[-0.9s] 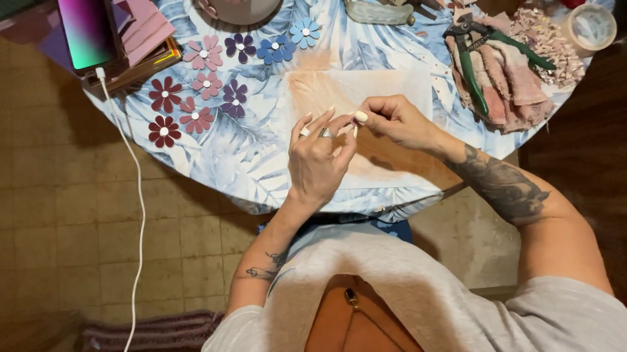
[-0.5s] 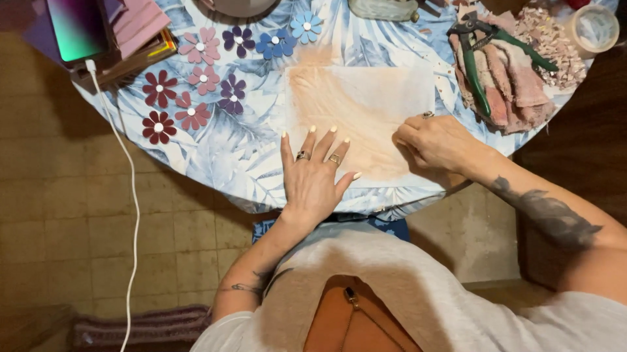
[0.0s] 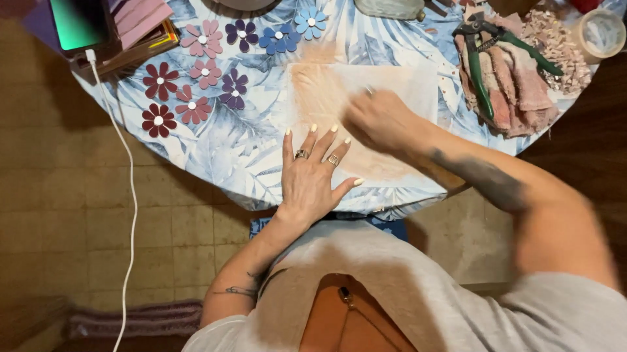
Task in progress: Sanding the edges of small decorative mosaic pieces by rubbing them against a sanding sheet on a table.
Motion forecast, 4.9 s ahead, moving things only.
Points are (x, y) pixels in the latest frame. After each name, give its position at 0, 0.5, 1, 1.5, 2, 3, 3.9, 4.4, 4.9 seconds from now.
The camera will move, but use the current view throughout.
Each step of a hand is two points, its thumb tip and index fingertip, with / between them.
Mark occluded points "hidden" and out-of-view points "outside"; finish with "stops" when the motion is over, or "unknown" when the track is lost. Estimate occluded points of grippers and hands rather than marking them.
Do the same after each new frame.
left hand: (360, 180)/(346, 144) (361, 185)/(347, 144) (362, 193)/(346, 146) (363, 196)/(346, 148) (378, 125)/(370, 109) (354, 169)/(352, 141) (350, 174)/(344, 145) (354, 151)/(361, 124) (359, 159)/(356, 131)
right hand: (346, 120)/(352, 119) (319, 82)/(328, 80) (346, 130)/(355, 127) (417, 138)/(420, 131) (374, 116)/(366, 128) (403, 151)/(406, 147) (410, 132)/(396, 120) (369, 129)/(371, 143) (382, 132)/(382, 132)

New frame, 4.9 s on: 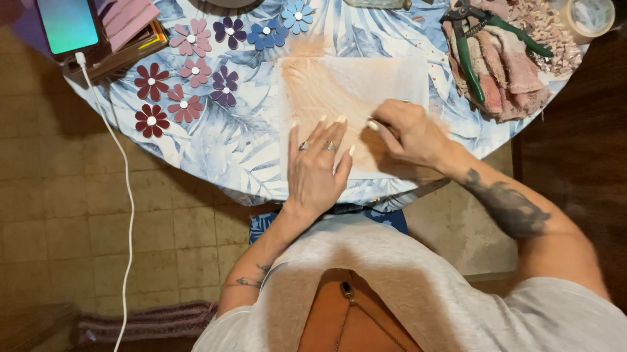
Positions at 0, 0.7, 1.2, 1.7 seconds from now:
left hand: (350, 152)/(346, 124) (352, 167)/(341, 138) (371, 155)/(366, 116) (366, 146)/(371, 124)
right hand: (373, 124)/(373, 124) (325, 97)/(343, 96) (370, 130)/(373, 142) (362, 137)/(369, 137)

